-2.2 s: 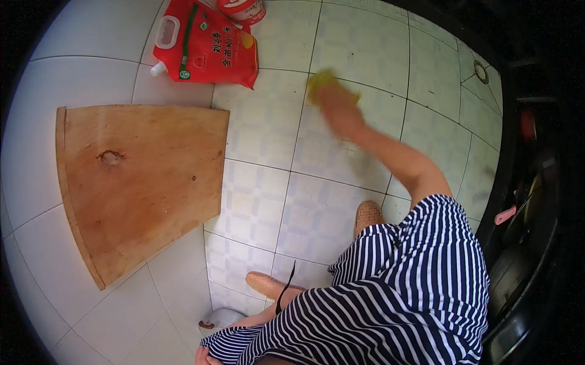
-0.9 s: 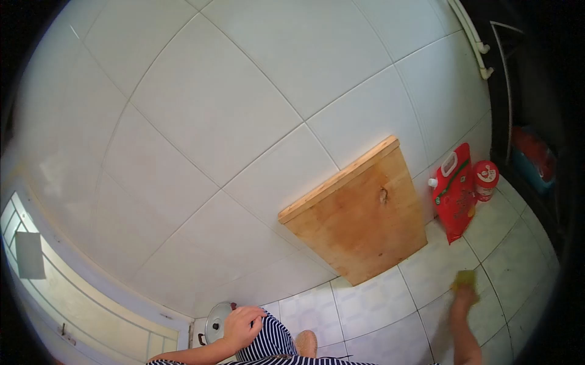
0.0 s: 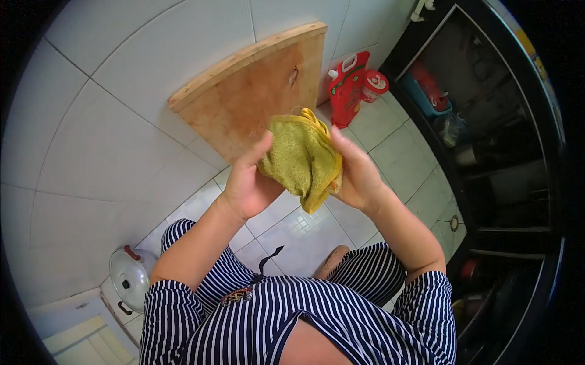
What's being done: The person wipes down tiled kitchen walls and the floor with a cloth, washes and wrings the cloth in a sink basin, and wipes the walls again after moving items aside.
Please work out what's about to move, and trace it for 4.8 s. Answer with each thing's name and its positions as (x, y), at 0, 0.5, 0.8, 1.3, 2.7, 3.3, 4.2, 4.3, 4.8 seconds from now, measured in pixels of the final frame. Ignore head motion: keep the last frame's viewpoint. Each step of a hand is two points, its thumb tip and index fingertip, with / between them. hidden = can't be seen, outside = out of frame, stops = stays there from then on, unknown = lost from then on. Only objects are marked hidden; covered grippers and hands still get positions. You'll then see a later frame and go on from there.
yellow-green cloth: (302, 159) (333, 176) (314, 145) (314, 195) hidden hidden (475, 27) (477, 29) (475, 24)
left hand: (267, 128)/(300, 126) (334, 203)/(333, 162) (308, 162)/(304, 131) (308, 185)/(313, 185) unknown
right hand: (331, 127)/(299, 130) (344, 166)/(323, 162) (365, 149)/(327, 145) (380, 169)/(370, 164) unknown

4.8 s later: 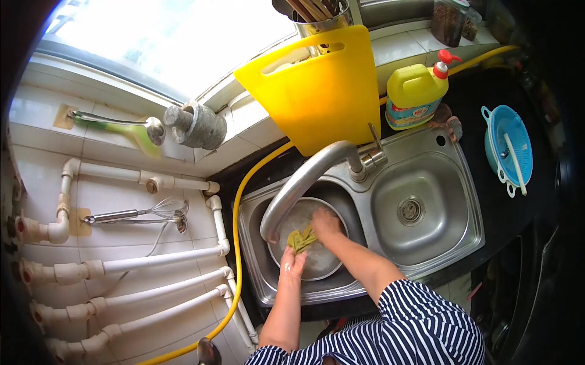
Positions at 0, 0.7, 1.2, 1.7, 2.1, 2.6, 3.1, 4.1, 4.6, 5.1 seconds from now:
yellow-green cloth: (303, 239) (309, 231) (289, 238) (317, 239) hidden hidden hidden (331, 324) (321, 346) (317, 363)
left hand: (293, 242)/(295, 234) (292, 246)/(295, 240) (284, 243)/(296, 232) (314, 230)/(314, 227) (311, 224)/(313, 230) (319, 242)/(320, 243) (316, 236)/(333, 240) (321, 335)/(328, 323) (315, 360)/(327, 345) (325, 363)/(316, 358)
right hand: (310, 223)/(314, 220) (318, 223)/(317, 216) (287, 237)/(295, 221) (321, 211)/(297, 219) (309, 217)/(293, 233) (311, 222)/(296, 236) (325, 225)/(316, 242) (327, 330)/(322, 325) (307, 349)/(307, 346) outside

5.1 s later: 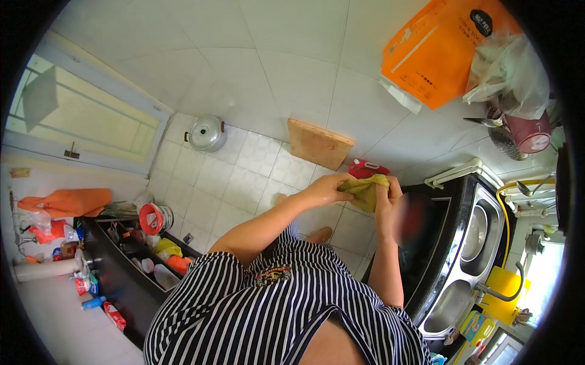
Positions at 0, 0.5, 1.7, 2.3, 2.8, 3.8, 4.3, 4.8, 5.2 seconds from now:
yellow-green cloth: (365, 192) (303, 156) (292, 122) (289, 135) (267, 141) outside (283, 2) outside outside
left hand: (353, 200)/(357, 181) (297, 134)/(314, 131) (276, 101)/(299, 105) (285, 121)/(307, 128) (290, 178)/(301, 168) outside (299, 21)/(319, 23) outside outside
right hand: (379, 183)/(375, 180) (341, 154)/(315, 149) (335, 136)/(336, 130) (273, 140)/(288, 130) (270, 145)/(270, 140) (302, 174)/(299, 169) (268, 159)/(268, 157) (278, 184)/(281, 183) (309, 155)/(315, 145)

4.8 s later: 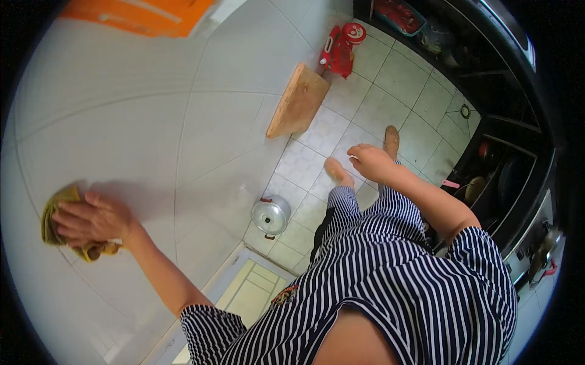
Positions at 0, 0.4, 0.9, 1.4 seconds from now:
yellow-green cloth: (69, 220) (119, 197) (222, 146) (280, 125)
left hand: (86, 190)/(62, 198) (129, 173)/(108, 180) (207, 175)/(201, 174) (282, 133)/(277, 126)
right hand: (353, 157)/(352, 153) (320, 111)/(310, 104) (290, 112)/(286, 102) (302, 116)/(297, 112)

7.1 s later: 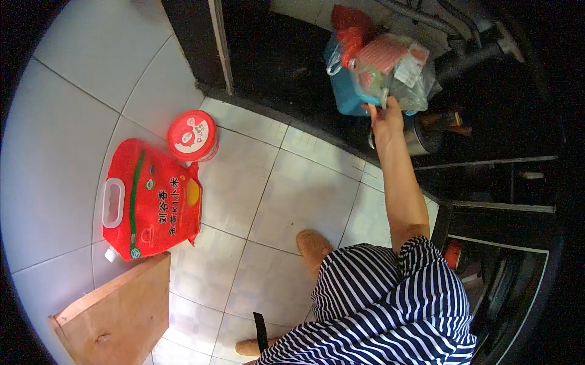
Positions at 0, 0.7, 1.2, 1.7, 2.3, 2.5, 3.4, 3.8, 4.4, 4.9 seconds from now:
wooden cutting board: hidden hidden (117, 325) (118, 321) (118, 322) (118, 320) (119, 322) (114, 323) (123, 321) (125, 303)
red spouted millet bag: (154, 201) (154, 201) (154, 201) (154, 201) (154, 201) (154, 201) (151, 200) (180, 187) (369, 75) (330, 60)
round red lidded tub: (193, 136) (193, 136) (193, 136) (193, 136) (226, 110) (345, 93) (371, 107) stops
blue basket filled with plastic bags: hidden hidden (382, 78) (423, 60) stops

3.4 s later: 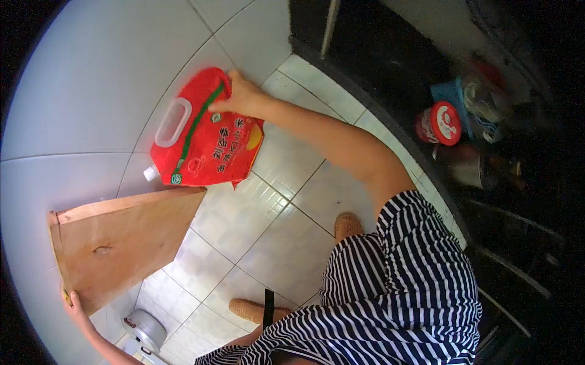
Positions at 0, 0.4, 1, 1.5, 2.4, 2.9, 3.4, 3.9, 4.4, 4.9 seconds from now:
yellow-green cloth: (67, 297) (66, 295) (76, 302) (81, 307) hidden hidden hidden hidden hidden hidden
wooden cutting board: (123, 246) (119, 245) (130, 246) (155, 220) (257, 64) outside outside outside outside outside
red spouted millet bag: (208, 132) (259, 122) (448, 92) (421, 64) stops
left hand: (70, 289)/(64, 281) (79, 291)/(68, 277) (87, 295)/(78, 284) (104, 299)/(87, 276) (43, 284)/(18, 137) unknown
right hand: (212, 103)/(226, 83) (304, 71)/(296, 64) (459, 65)/(457, 66) (414, 145)/(401, 148) (365, 80)/(331, 85) (369, 98)/(346, 95) (364, 116)/(339, 112) (386, 114)/(365, 105) (391, 92)/(375, 80) (383, 63)/(374, 52)

